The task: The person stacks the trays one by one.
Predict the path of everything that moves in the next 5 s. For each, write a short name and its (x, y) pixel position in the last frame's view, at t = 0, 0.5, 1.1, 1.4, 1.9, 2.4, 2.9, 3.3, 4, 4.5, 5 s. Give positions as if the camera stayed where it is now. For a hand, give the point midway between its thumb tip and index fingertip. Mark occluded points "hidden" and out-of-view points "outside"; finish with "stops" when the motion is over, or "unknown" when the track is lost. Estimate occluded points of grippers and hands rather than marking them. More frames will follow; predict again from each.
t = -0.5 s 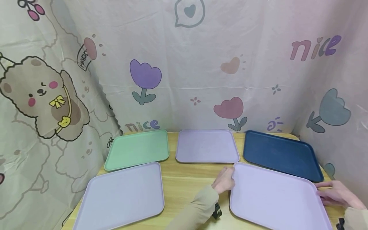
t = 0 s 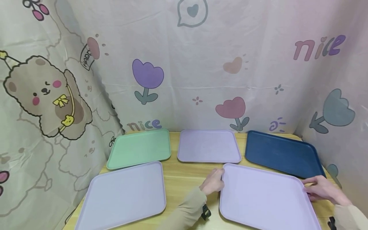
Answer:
lavender plastic tray: (266, 196) (249, 195) (230, 196) (223, 195) (215, 196) (211, 195) stops
left hand: (219, 183) (204, 183) (186, 179) (180, 179) (172, 179) (170, 182) (168, 185) (169, 185) (170, 177) (167, 167) (168, 156)
right hand: (300, 189) (283, 185) (262, 182) (255, 180) (247, 179) (243, 179) (243, 179) (242, 179) (243, 176) (240, 166) (238, 156)

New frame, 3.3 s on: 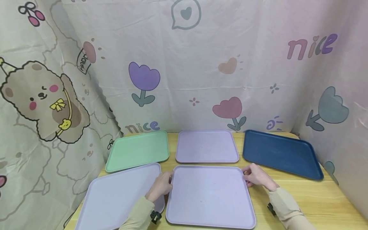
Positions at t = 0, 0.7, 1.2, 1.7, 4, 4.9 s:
left hand: (167, 186) (168, 178) (165, 168) (166, 157) unknown
right hand: (240, 179) (240, 175) (237, 165) (235, 155) (233, 146) (233, 145)

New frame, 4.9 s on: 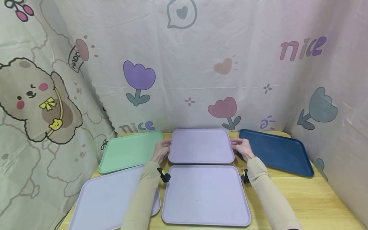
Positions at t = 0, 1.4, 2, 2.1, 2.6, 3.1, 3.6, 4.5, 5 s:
lavender plastic tray: (201, 146) (203, 154) (205, 165) (205, 167) (206, 177) (207, 185) (207, 189) (205, 191) (206, 192)
left hand: (166, 147) (162, 153) (161, 162) (161, 164) (163, 174) (163, 180) (164, 184) (162, 186) (162, 189)
right hand: (228, 144) (234, 152) (237, 162) (237, 163) (240, 172) (242, 179) (240, 181) (240, 184) (240, 186)

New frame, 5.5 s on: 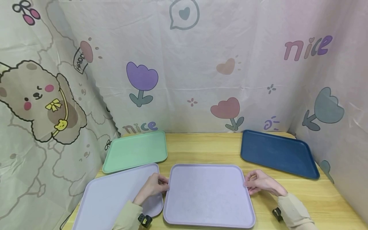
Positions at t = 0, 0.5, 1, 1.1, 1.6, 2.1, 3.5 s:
left hand: (165, 190) (165, 190) (165, 190) (165, 190) (165, 189) (164, 188) (165, 176)
right hand: (242, 187) (242, 187) (242, 187) (242, 187) (242, 186) (242, 186) (297, 160)

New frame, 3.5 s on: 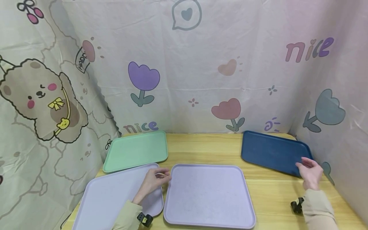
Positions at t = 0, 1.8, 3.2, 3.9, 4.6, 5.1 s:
dark blue plastic tray: (277, 153) (255, 152) (217, 147) (207, 146) stops
left hand: (166, 176) (167, 174) (168, 162) (170, 150) (173, 145) (173, 147)
right hand: (297, 161) (288, 166) (246, 154) (235, 153) (236, 149) (234, 147)

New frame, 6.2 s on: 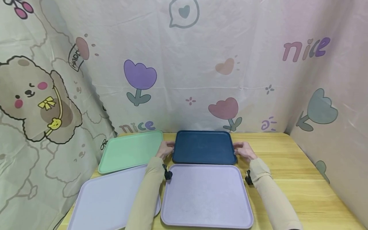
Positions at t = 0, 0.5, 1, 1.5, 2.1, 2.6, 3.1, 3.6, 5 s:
dark blue plastic tray: (204, 147) (204, 145) (204, 144) (204, 146) (205, 153) (204, 164) (206, 173) (207, 181) (207, 192)
left hand: (170, 148) (169, 146) (167, 144) (166, 146) (164, 152) (163, 160) (163, 167) (164, 175) (162, 185)
right hand: (232, 151) (232, 149) (232, 146) (234, 145) (236, 150) (238, 160) (240, 170) (244, 179) (243, 188)

